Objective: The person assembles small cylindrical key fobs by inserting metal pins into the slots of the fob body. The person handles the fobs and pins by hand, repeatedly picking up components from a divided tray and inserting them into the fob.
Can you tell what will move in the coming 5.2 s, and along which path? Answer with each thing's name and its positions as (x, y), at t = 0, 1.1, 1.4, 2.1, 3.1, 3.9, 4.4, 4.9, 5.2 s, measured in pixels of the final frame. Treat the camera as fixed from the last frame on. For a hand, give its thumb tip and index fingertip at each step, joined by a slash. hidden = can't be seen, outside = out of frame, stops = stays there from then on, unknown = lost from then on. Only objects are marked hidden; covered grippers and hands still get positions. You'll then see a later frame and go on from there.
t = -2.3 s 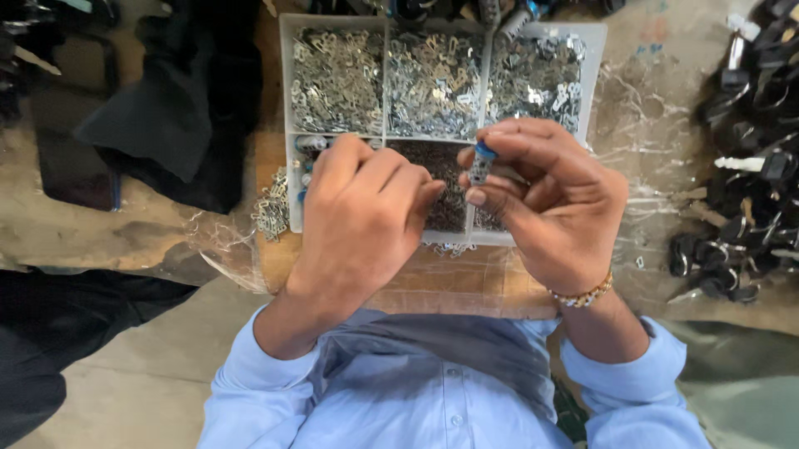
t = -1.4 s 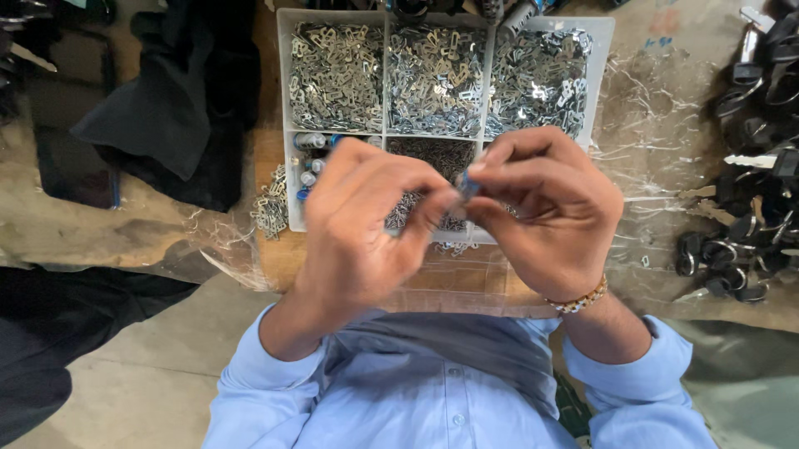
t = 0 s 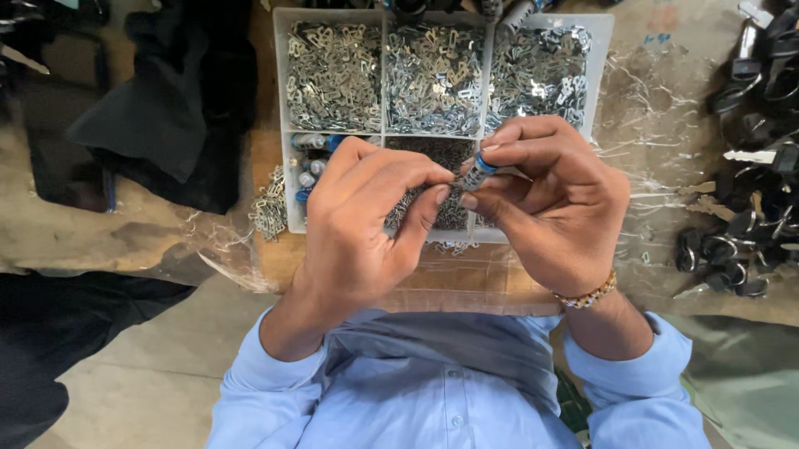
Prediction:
slotted metal cylinder with blue cap: (477, 173) (483, 168) (479, 178) (488, 177) (576, 336) (610, 321) (498, 352) (477, 326) (473, 332)
left hand: (445, 189)/(440, 178) (451, 192)/(443, 180) (456, 186)/(441, 173) (391, 192)/(388, 179) (443, 363)/(475, 357) (423, 308)/(436, 295) (446, 297)/(441, 260) (378, 308)/(377, 301) (462, 329)/(460, 322)
right hand: (471, 193)/(492, 157) (474, 189)/(500, 152) (473, 200)/(497, 167) (487, 209)/(515, 154) (563, 352)/(596, 329) (591, 337)/(632, 317) (488, 371)/(507, 342) (471, 349)/(488, 308) (467, 349)/(478, 313)

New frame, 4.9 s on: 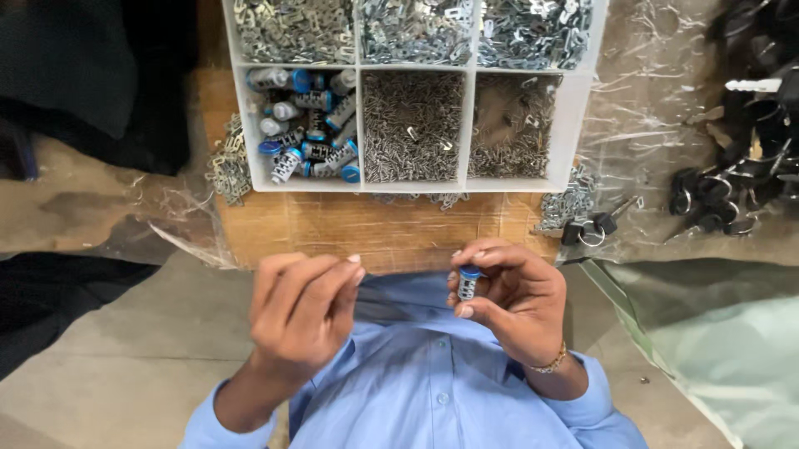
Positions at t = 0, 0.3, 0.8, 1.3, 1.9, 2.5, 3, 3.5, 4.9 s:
slotted metal cylinder with blue cap: (468, 283) (464, 289) (430, 302) (435, 294) (457, 298) (466, 298) (484, 299) (477, 287) (552, 317)
left hand: (363, 271)/(362, 263) (455, 286)/(454, 277) (381, 293)/(366, 282) (326, 237)/(287, 194) (310, 264)/(301, 261) (447, 319)/(488, 305) (494, 302)/(487, 289) (489, 297)/(482, 285) (491, 260)/(516, 206)
right hand: (462, 307)/(479, 264) (458, 307)/(469, 269) (433, 327)/(431, 291) (435, 318)/(439, 281) (454, 318)/(464, 277) (464, 327)/(470, 288) (477, 317)/(491, 282) (469, 306)/(488, 273) (541, 340)/(565, 307)

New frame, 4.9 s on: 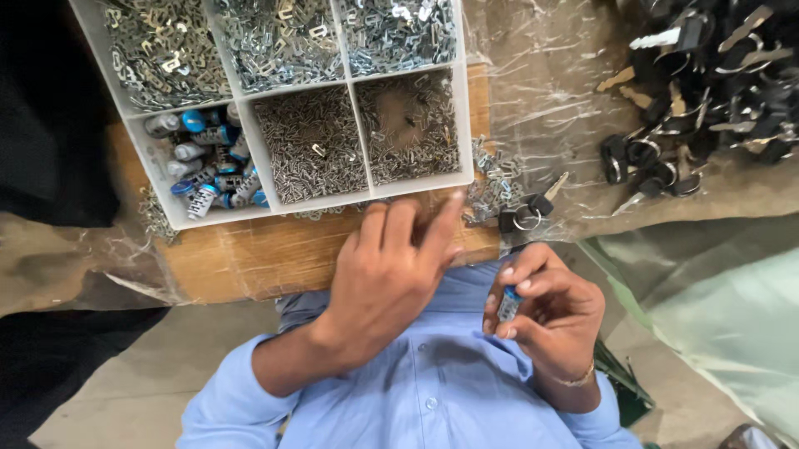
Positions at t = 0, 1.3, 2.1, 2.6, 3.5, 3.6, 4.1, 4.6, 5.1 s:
slotted metal cylinder with blue cap: (509, 304) (480, 298) (457, 293) (515, 296) (449, 280) (453, 280) (443, 279) (418, 283) (386, 291)
left hand: (442, 256)/(450, 198) (393, 296)/(402, 276) (431, 324)/(451, 305) (465, 258)/(461, 202) (417, 296)/(410, 283) (396, 281)/(409, 270) (413, 312)/(423, 284) (390, 297)/(387, 285) (298, 294)/(286, 289)
right hand: (502, 329)/(520, 292) (473, 320)/(488, 284) (452, 317)/(458, 286) (513, 320)/(525, 282) (447, 298)/(457, 262) (450, 299)/(457, 263) (441, 299)/(444, 264) (421, 303)/(422, 270) (390, 313)/(384, 278)

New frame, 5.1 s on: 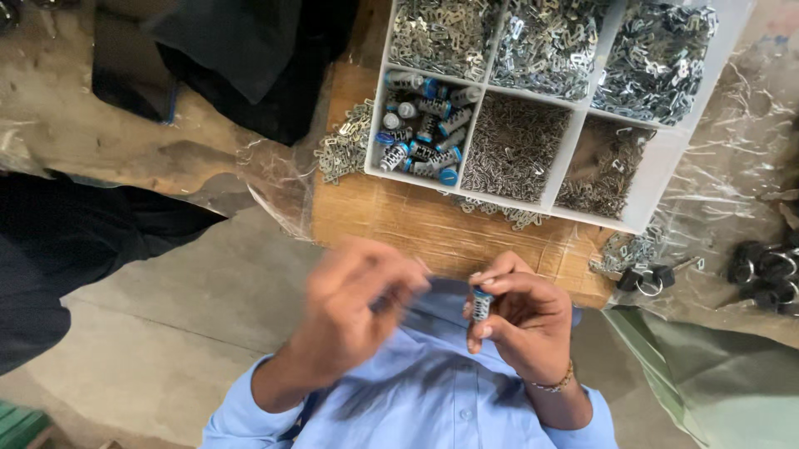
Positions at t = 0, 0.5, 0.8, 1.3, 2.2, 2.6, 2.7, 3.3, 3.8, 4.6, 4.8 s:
slotted metal cylinder with blue cap: (481, 304) (495, 318) (488, 324) (530, 324) (591, 345) (606, 334) (591, 335) (523, 352) (668, 342) (531, 333) (617, 267)
black-headed keys on a ring: (647, 279) (647, 279) (647, 279) (647, 279) (647, 279) (647, 279) (647, 279) (647, 279) (653, 295) (511, 353) (568, 307)
left hand: (426, 277)/(422, 269) (397, 245)/(382, 199) (385, 244)/(392, 235) (518, 337)/(539, 327) (562, 306)/(580, 270) (532, 304)/(551, 284) (518, 290)/(548, 276) (531, 368)/(559, 332) (630, 310)/(644, 290) (522, 402)/(528, 362) (563, 411)/(580, 281)
right hand: (477, 326)/(483, 292) (491, 334)/(500, 301) (485, 340)/(495, 310) (524, 342)/(539, 311) (584, 364)/(603, 335) (592, 351)/(616, 324) (582, 348)/(604, 322) (526, 370)/(537, 340) (669, 356)/(672, 336) (513, 339)/(538, 312) (552, 384)/(556, 318)

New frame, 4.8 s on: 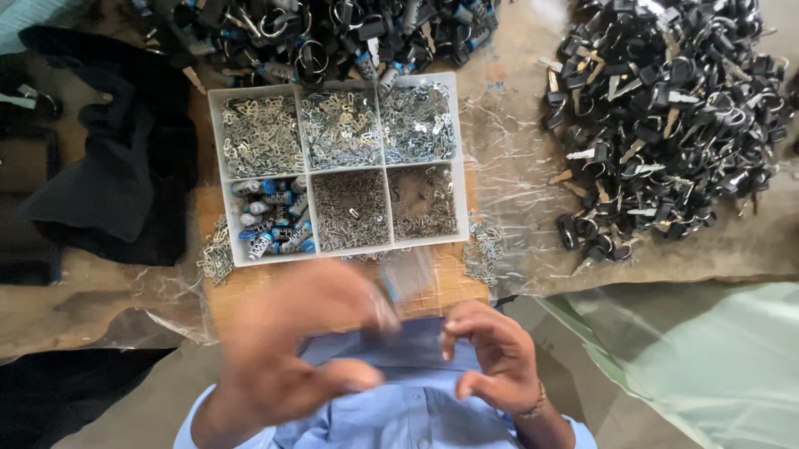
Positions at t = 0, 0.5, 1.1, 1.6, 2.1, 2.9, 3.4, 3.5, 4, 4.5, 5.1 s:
left hand: (395, 405)/(379, 299) (453, 390)/(463, 341) (427, 393)/(438, 347) (418, 376)/(414, 321) (282, 201)/(279, 184) (359, 221)/(347, 212) (370, 213)/(359, 199) (369, 214)/(358, 201) (364, 218)/(362, 209) (363, 219)/(354, 214) (365, 212)/(351, 198)
right hand: (464, 393)/(453, 333) outside/(444, 380) (463, 407)/(427, 374) (444, 408)/(423, 374) (388, 200)/(381, 178) (385, 222)/(389, 182) (389, 224)/(401, 198) (388, 225)/(402, 203) (383, 227)/(390, 204) (384, 222)/(391, 197) (385, 224)/(387, 191)

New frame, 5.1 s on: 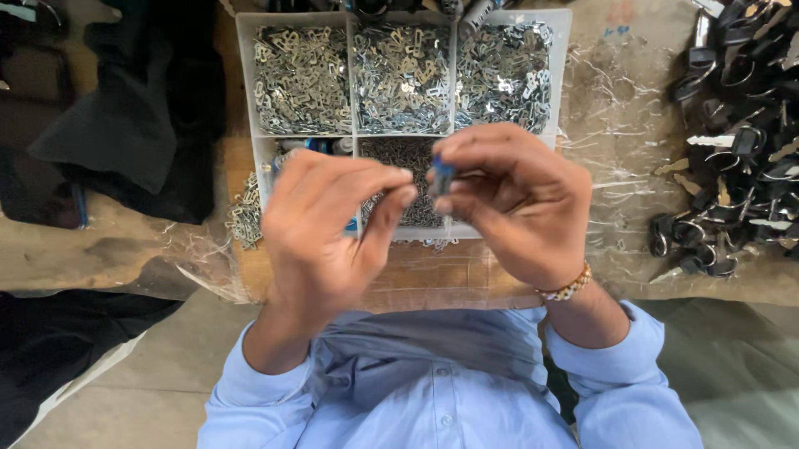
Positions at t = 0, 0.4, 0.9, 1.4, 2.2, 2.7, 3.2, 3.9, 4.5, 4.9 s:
slotted metal cylinder with blue cap: (442, 176) (451, 166) (451, 166) (450, 168) (445, 179) (441, 178) (443, 182) (451, 159) (443, 175) (433, 184)
left hand: (420, 189)/(407, 172) (421, 191)/(411, 179) (412, 177)/(411, 164) (416, 180)/(410, 168) (435, 185)/(422, 174) (420, 181)/(414, 170) (434, 189)/(421, 179) (418, 190)/(411, 178) (420, 198)/(416, 181) (422, 201)/(412, 191)
right hand: (441, 202)/(451, 164) (448, 193)/(462, 153) (448, 191)/(465, 154) (446, 191)/(463, 156) (438, 197)/(458, 174) (442, 195)/(454, 165) (439, 200)/(456, 176) (452, 184)/(464, 144) (450, 190)/(455, 161) (445, 200)/(443, 173)

